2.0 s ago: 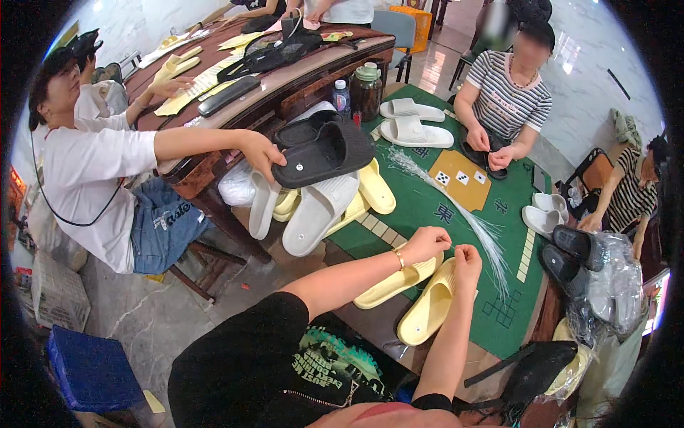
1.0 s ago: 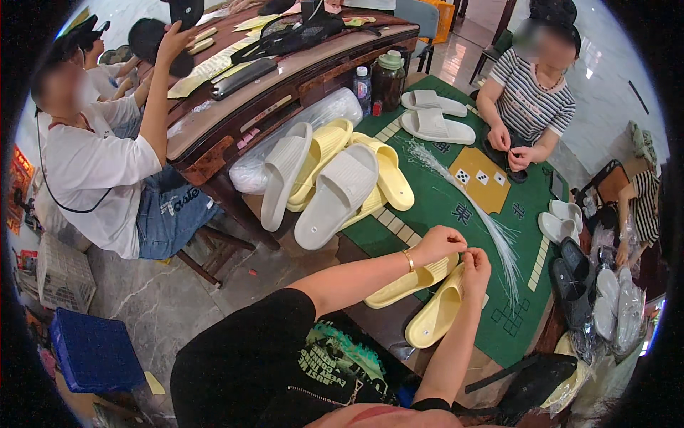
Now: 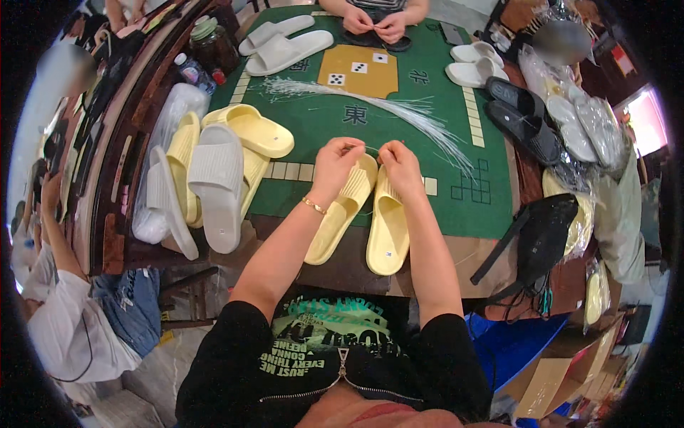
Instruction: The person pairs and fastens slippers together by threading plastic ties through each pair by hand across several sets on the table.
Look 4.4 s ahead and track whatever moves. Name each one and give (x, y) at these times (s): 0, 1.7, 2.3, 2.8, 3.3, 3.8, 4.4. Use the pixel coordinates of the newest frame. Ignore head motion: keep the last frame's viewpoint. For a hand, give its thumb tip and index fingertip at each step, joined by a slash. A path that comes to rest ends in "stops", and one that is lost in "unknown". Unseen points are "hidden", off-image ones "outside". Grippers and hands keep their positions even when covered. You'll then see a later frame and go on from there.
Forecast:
left hand: (361, 148)/(361, 145) (357, 150)/(358, 146) (364, 155)/(363, 152) (356, 149)/(356, 146) (362, 154)/(361, 150) (354, 149)/(355, 146) (323, 134)/(327, 135)
right hand: (383, 150)/(381, 153) (378, 153)/(376, 156) (375, 155)/(376, 154) (384, 151)/(385, 150) (376, 157)/(378, 155) (384, 150)/(385, 149) (402, 138)/(396, 138)

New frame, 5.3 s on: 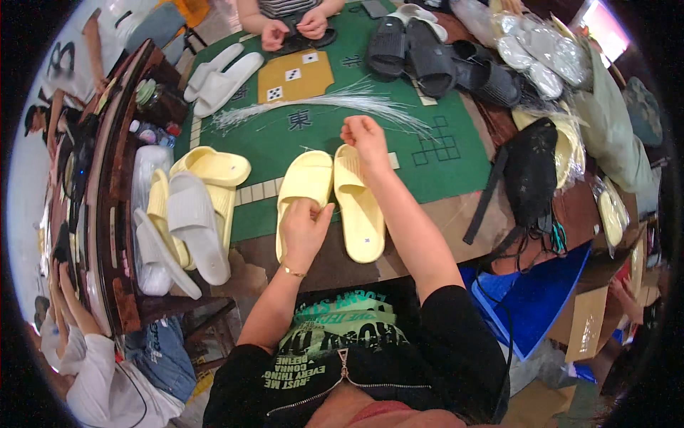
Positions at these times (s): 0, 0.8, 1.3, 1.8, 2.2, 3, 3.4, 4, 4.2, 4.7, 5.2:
pair of yellow slippers: (333, 203) (338, 196) (164, 183) (157, 203) stops
pair of black slippers: (486, 75) (486, 75) (486, 75) (486, 75) (486, 75) (486, 75) (486, 75) (486, 75) (486, 75) (465, 72) (472, 69)
left hand: (331, 206)/(316, 213) (340, 191)/(328, 204) (159, 179)/(152, 195) (146, 208)/(135, 209) (229, 265)/(277, 254) outside outside (338, 142)/(332, 137) (321, 157)/(307, 143) stops
right hand: (351, 118)/(345, 121) (399, 110)/(389, 108) (391, 112)/(382, 111) (388, 113)/(380, 113) (391, 112)/(384, 112) (388, 113)/(380, 113) (385, 114)/(377, 113) (383, 115)/(376, 114) (388, 114)/(383, 112) (490, 80)/(511, 76) (487, 82)/(510, 93)

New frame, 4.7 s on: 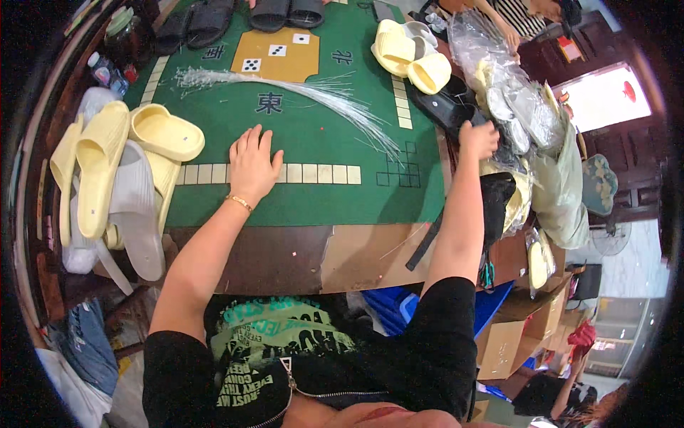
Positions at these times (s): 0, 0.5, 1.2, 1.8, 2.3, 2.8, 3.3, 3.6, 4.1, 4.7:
pair of black slippers: (451, 109) (457, 108) (452, 123) (270, 241) (273, 240) (278, 242) (272, 236) stops
thin clear plastic tie: hidden hidden hidden (262, 251) (262, 251) (262, 251) (276, 226) (280, 223) (284, 159) (287, 166)
left hand: (277, 152)/(266, 132) (282, 151)/(271, 132) (263, 135)/(265, 127) (252, 204)/(240, 171) (237, 215)/(243, 189) (266, 216)/(276, 197) (289, 246)/(285, 247) (292, 247)/(288, 246) (304, 150)/(303, 151) (300, 161)/(301, 163)
right hand: (469, 123)/(490, 126) (465, 123)/(481, 138) (556, 127)/(550, 113) (351, 189)/(354, 175) (338, 177)/(343, 170) (327, 183)/(325, 167) (308, 193)/(303, 182) (308, 192)/(305, 181) (325, 143)/(318, 139) (313, 157)/(311, 152)

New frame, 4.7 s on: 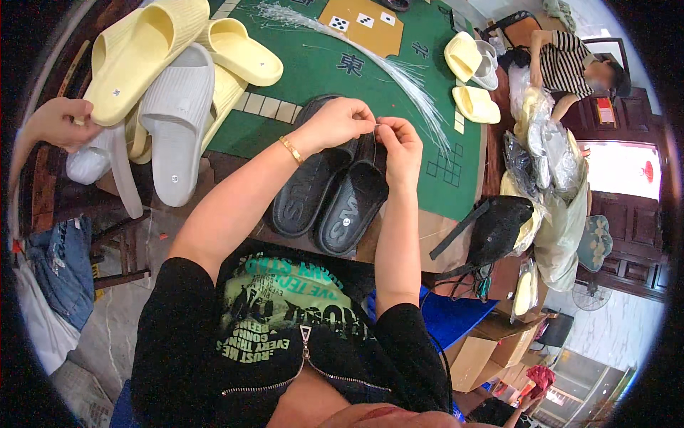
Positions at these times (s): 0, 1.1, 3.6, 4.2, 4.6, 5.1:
right hand: (382, 126)/(381, 121) (405, 126)/(404, 125) (381, 129)/(381, 128) (375, 130)/(376, 129) (396, 124)/(389, 122) (374, 131)/(374, 129)

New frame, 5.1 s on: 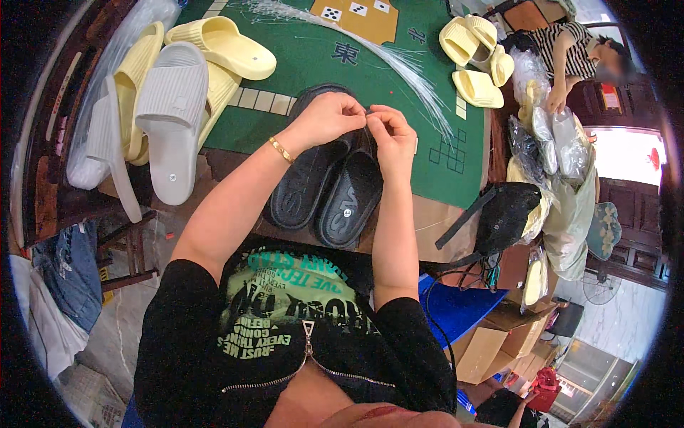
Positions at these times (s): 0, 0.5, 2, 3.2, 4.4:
pair of black slippers: (328, 177) (328, 177) (145, 75) stops
thin clear plastic tie: (368, 114) (363, 155) hidden hidden hidden
left hand: (362, 121)/(359, 123) (350, 154)/(349, 148) (136, 48)/(122, 32) (400, 385)/(439, 377) (381, 378)/(416, 384)
right hand: (371, 118)/(371, 117) (419, 114)/(405, 109) (419, 119)/(411, 116) unknown

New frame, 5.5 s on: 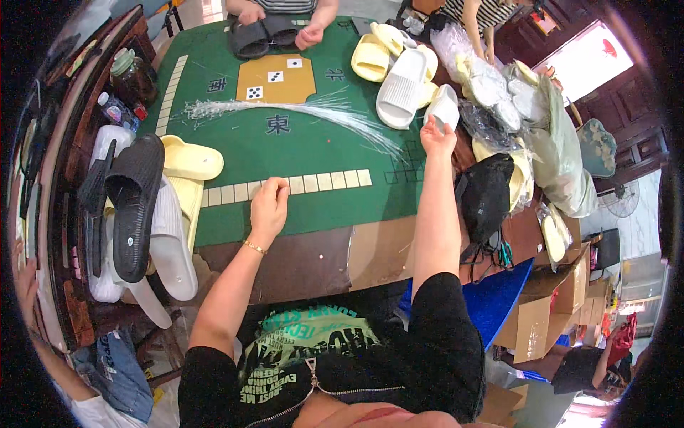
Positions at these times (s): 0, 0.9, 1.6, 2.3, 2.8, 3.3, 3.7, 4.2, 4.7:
pair of light grey slippers: (419, 96) (413, 93) (407, 77) (329, 234) stops
thin clear plastic tie: hidden hidden hidden (312, 178) (318, 171) (330, 159) (328, 156) (324, 165) (320, 165)
left hand: (285, 188)/(283, 188) (288, 191)/(286, 188) (281, 186)/(277, 178) (261, 176)/(262, 172) (311, 183)/(306, 168) (324, 167)/(324, 161) (320, 167)/(324, 164) (318, 165)/(318, 160) (311, 161)/(310, 158)
right hand: (446, 124)/(434, 118) (433, 113)/(419, 109) (449, 114)/(440, 111) (326, 171)/(327, 177) (331, 154)/(326, 162) (349, 145)/(342, 139) (335, 158)/(329, 153) (326, 173)/(324, 172) (328, 168)/(326, 168)

